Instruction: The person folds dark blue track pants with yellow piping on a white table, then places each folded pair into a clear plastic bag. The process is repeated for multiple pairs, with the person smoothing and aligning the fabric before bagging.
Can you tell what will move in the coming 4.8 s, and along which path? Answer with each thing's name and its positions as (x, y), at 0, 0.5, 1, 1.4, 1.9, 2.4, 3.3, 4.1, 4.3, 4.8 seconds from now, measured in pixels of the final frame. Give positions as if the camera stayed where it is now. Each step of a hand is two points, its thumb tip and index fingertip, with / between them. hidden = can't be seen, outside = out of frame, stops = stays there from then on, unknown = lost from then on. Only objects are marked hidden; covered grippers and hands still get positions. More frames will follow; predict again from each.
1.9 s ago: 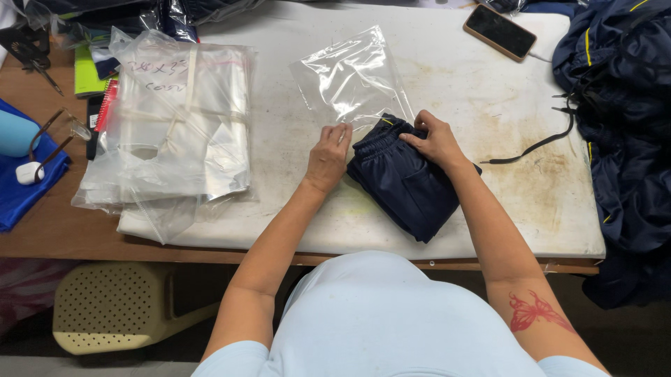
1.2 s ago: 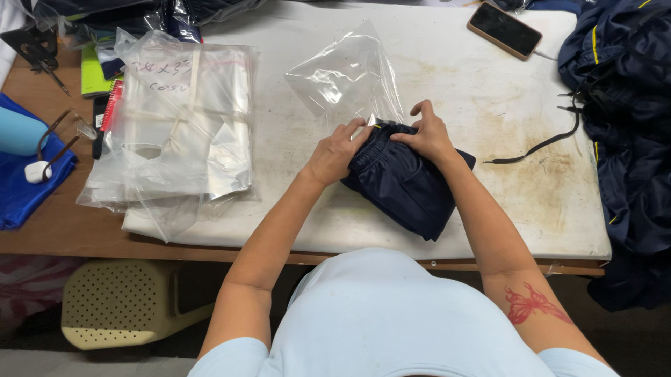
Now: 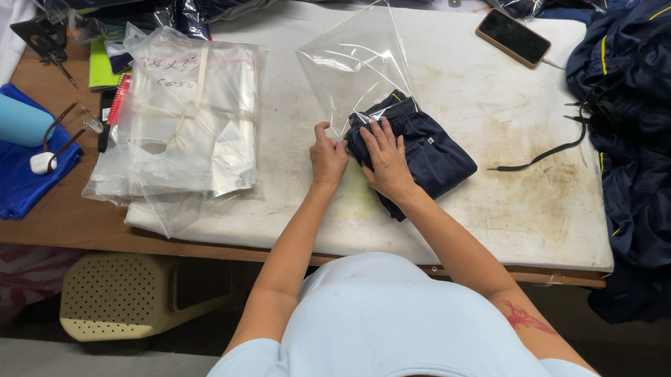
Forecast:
folded navy track pants: (412, 155) (398, 145) (399, 161) (391, 139) (369, 117) (326, 78) (349, 94) (350, 92) (351, 90) (335, 116)
clear plastic bag: (358, 69) (345, 66) (370, 83) (354, 82) (339, 84) (336, 90) (345, 107) (344, 110) (346, 108) (337, 102)
left hand: (343, 141)/(328, 123) (351, 145)/(326, 131) (346, 152)/(342, 147) (344, 157)/(341, 147) (342, 164)/(325, 138) (341, 167)/(315, 138) (347, 97)/(327, 63) (340, 113)/(331, 83) (338, 117)/(316, 82) (304, 167)/(282, 143)
right hand: (364, 169)/(361, 129) (405, 111)/(416, 93) (373, 182)/(379, 151) (354, 167)/(348, 134) (375, 194)/(360, 157) (344, 143)/(324, 114) (390, 115)/(401, 113) (352, 107)/(358, 77) (378, 116)/(385, 93) (323, 174)/(323, 167)

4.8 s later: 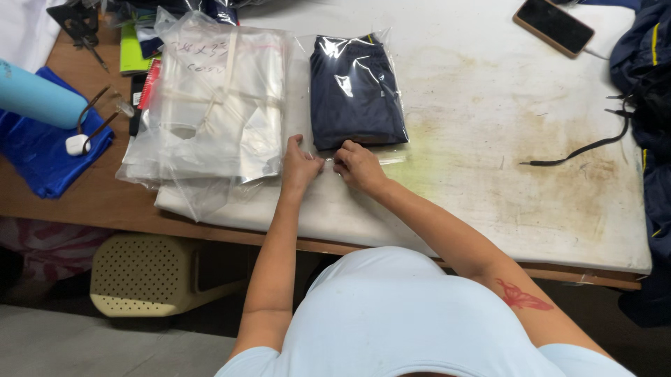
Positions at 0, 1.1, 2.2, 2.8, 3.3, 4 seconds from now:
folded navy track pants: (355, 92) (355, 92) (355, 92) (355, 92) (355, 92) (335, 120)
clear plastic bag: (355, 97) (359, 103) (355, 114) (347, 114) stops
thin clear adhesive backing strip: (362, 161) (367, 167) (608, 230) (497, 141) stops
left hand: (320, 161)/(299, 137) (327, 168)/(310, 139) (295, 190)/(318, 165) (315, 175)/(313, 174) (311, 167)/(310, 169) (313, 164)/(304, 162)
right hand: (338, 169)/(339, 162) (353, 179)/(349, 171) (597, 237)/(614, 232) (399, 191)/(389, 165) (396, 153)/(393, 153) (389, 149)/(406, 134)

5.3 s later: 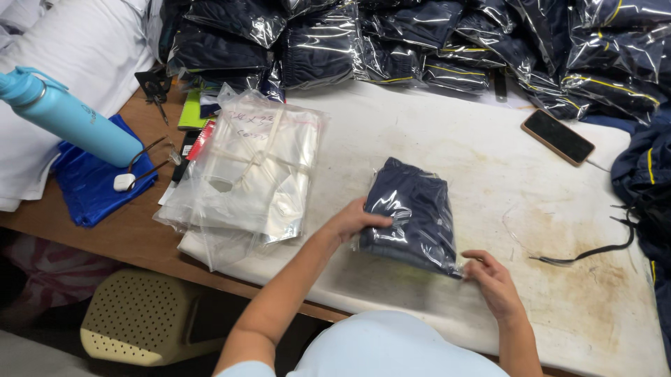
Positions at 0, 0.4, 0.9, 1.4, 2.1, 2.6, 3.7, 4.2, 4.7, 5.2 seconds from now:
folded navy track pants: (410, 216) (391, 26) (368, 35) (388, 29) (388, 29) (388, 29) hidden hidden hidden hidden
clear plastic bag: (410, 216) (391, 26) (368, 35) (388, 29) (388, 29) (388, 29) hidden hidden hidden hidden
navy track pants with yellow piping and white letters: hidden hidden outside outside outside (471, 221) (432, 177) (436, 192) (433, 179) (405, 227)
left hand: (389, 223)/(390, 209) (382, 33)/(370, 30) (379, 95)/(377, 63) (407, 151)/(406, 123) (489, 198)/(487, 186) (364, 169)/(362, 165) (311, 133)/(291, 115) (323, 88)/(313, 85) (193, 146)/(188, 140) (239, 195)/(238, 177)
right hand: (469, 264)/(462, 257) (477, 266)/(470, 261) (497, 273)/(491, 271) outside outside (524, 247)/(540, 229) (488, 267)/(510, 253) (589, 262)/(593, 245) outside (648, 257)/(641, 237)

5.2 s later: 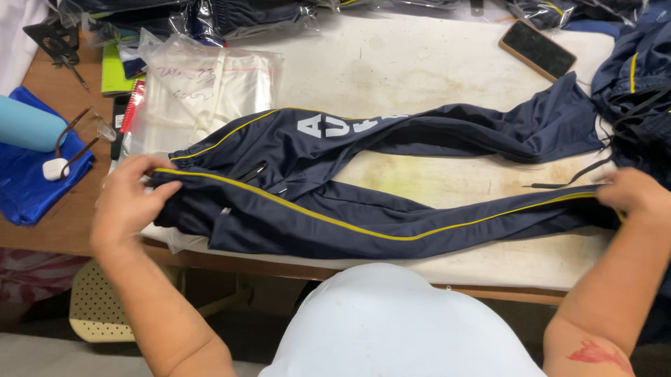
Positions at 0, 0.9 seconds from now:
navy track pants with yellow piping and white letters: (362, 188) (391, 193)
left hand: (175, 189)/(167, 169) (208, 157)/(155, 158)
right hand: (612, 166)/(606, 147) (605, 138)/(636, 125)

